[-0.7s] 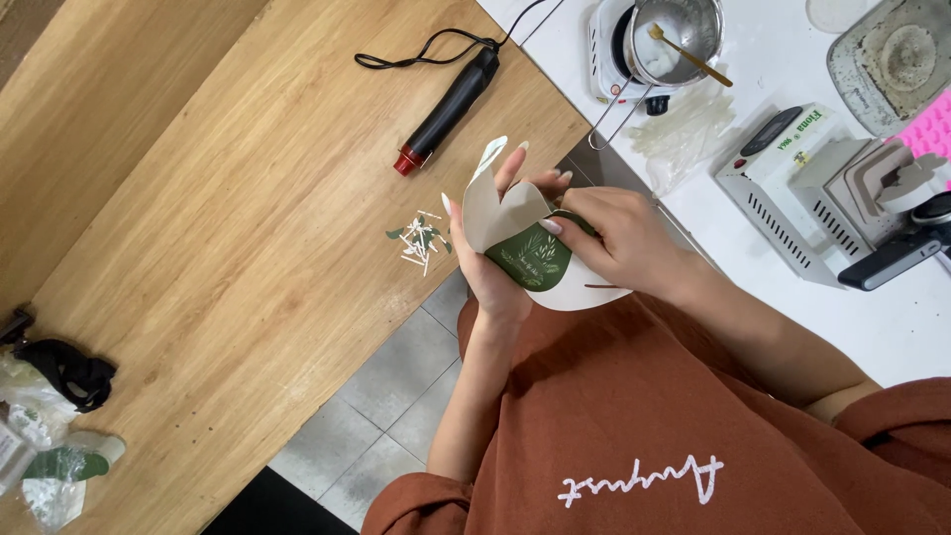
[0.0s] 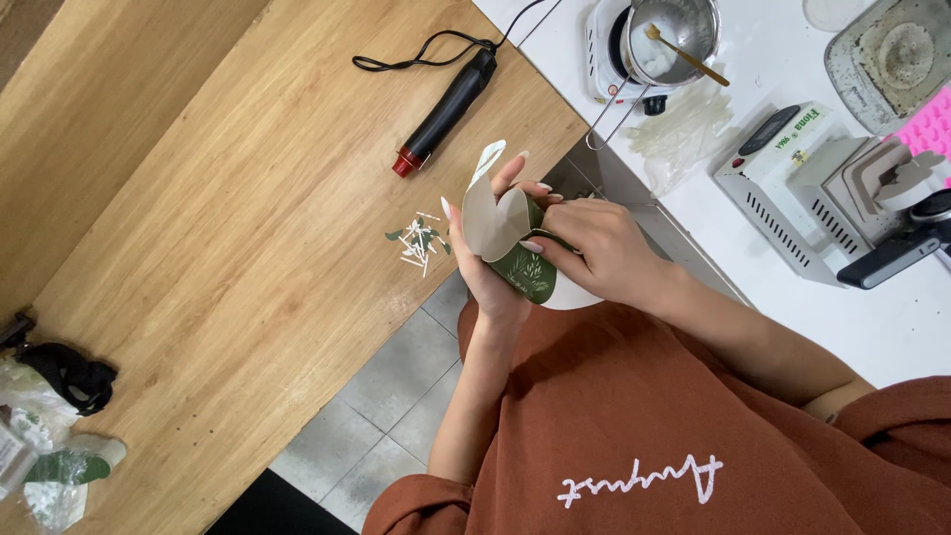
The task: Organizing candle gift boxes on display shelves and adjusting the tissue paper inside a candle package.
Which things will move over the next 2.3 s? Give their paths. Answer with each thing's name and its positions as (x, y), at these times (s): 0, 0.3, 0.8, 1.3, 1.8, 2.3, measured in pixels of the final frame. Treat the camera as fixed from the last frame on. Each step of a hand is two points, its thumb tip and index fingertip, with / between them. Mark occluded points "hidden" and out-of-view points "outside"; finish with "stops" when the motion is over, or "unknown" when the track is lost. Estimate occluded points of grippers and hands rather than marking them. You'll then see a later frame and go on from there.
green and white cardboard gift box: (520, 253) (512, 252) (495, 250) (485, 185) (483, 174) (497, 171)
left hand: (444, 206)/(521, 161) (446, 201)/(517, 157) (429, 204)/(490, 162) (391, 248)/(418, 230) (383, 256)/(414, 240) (437, 239)/(441, 232)
right hand: (530, 244)/(554, 240) (528, 230)/(549, 232) (525, 227)/(550, 231) (500, 172)/(506, 184) (481, 162)/(494, 190) (549, 207)/(558, 239)

